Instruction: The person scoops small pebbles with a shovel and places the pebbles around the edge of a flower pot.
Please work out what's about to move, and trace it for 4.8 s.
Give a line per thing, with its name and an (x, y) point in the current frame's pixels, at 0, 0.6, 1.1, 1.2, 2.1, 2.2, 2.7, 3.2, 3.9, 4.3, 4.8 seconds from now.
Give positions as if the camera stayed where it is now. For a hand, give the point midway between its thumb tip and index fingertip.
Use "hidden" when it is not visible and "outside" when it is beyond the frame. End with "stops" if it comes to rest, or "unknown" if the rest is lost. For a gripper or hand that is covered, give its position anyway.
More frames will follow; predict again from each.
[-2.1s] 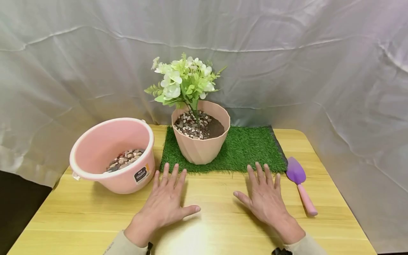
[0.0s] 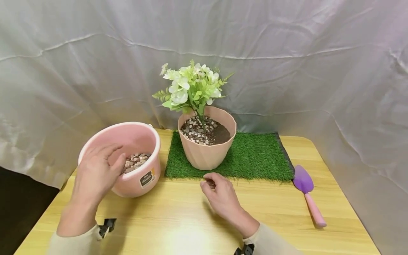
pink plastic bucket: (122, 159) (124, 159) (123, 159) (123, 159) (128, 172) (128, 174) (133, 181) (145, 188) (170, 192) (185, 193) (199, 197)
left hand: (124, 149) (95, 139) (94, 139) (95, 139) (106, 147) (108, 149) (109, 160) (122, 165) (144, 166) (155, 168) (168, 171)
right hand: (204, 180) (198, 179) (194, 178) (193, 178) (170, 168) (170, 169) (175, 172) (186, 172) (209, 170) (223, 168) (232, 169)

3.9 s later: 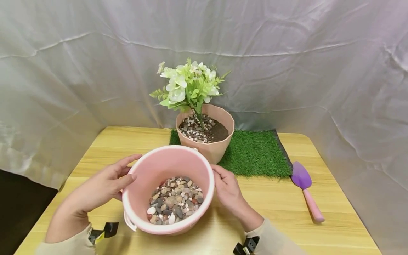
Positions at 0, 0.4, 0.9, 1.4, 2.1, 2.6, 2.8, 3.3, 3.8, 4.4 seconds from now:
pink plastic bucket: (169, 191) (184, 192) (198, 195) (203, 193) stops
purple shovel with pink handle: (305, 190) (305, 190) (305, 190) (305, 190) (305, 190) (305, 190) (305, 190) (305, 190) (305, 190) (296, 185)
left hand: (142, 165) (154, 167) (166, 169) (179, 162) (187, 162) (186, 162) unknown
right hand: (208, 168) (221, 166) (231, 167) (233, 164) (233, 162) (236, 162) (243, 164) (274, 175) (303, 189) (307, 202)

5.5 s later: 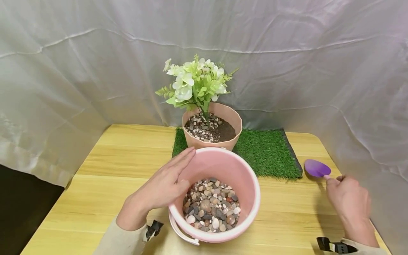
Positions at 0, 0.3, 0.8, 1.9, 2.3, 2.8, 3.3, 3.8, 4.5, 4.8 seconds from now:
purple shovel with pink handle: (327, 177) (324, 168) (307, 162) (296, 136) (259, 150) (223, 173) (215, 175) (213, 174) (217, 172) (210, 173)
right hand: (335, 177) (337, 172) (322, 166) (334, 138) (291, 143) (235, 167) (226, 172) (219, 173) (228, 167) (226, 169)

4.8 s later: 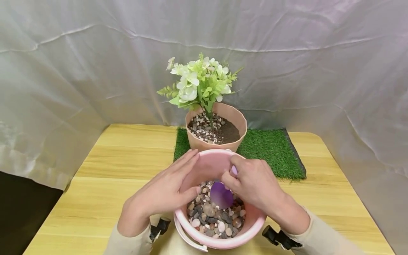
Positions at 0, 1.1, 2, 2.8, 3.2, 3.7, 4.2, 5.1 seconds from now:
purple shovel with pink handle: (228, 184) (231, 185) (230, 189) (227, 187) (230, 191) (222, 191) (222, 192) (228, 191)
large beige pebble: (208, 210) (208, 210) (208, 210) (204, 209) (203, 211) (193, 212) stops
right hand: (233, 173) (240, 175) (231, 178) (233, 175) (235, 179) (228, 179) (228, 181) (240, 177)

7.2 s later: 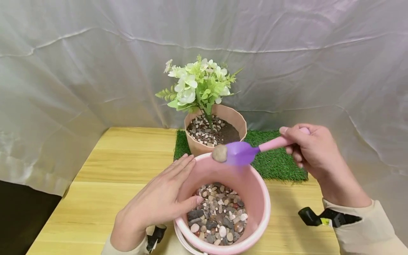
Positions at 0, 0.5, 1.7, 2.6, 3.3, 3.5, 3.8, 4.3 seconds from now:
purple shovel with pink handle: (263, 147) (262, 125) (253, 124) (262, 121) (255, 157) (245, 172) (239, 184) (234, 204)
large beige pebble: (220, 154) (227, 128) (219, 136) stops
right hand: (282, 136) (279, 115) (263, 114) (277, 111) (274, 144) (256, 158) (243, 170) (231, 183)

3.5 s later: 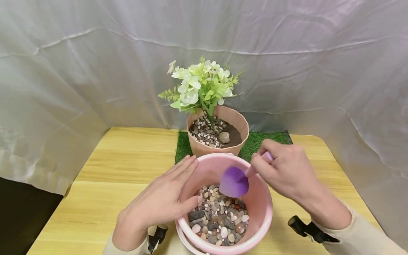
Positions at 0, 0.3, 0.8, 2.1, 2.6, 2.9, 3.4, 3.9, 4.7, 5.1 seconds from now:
purple shovel with pink handle: (247, 174) (242, 185) (237, 205) (231, 194) (226, 188) (222, 189) (224, 189) (223, 191) (222, 193) (221, 197)
right hand: (259, 159) (245, 171) (234, 184) (240, 181) (230, 182) (228, 189) stops

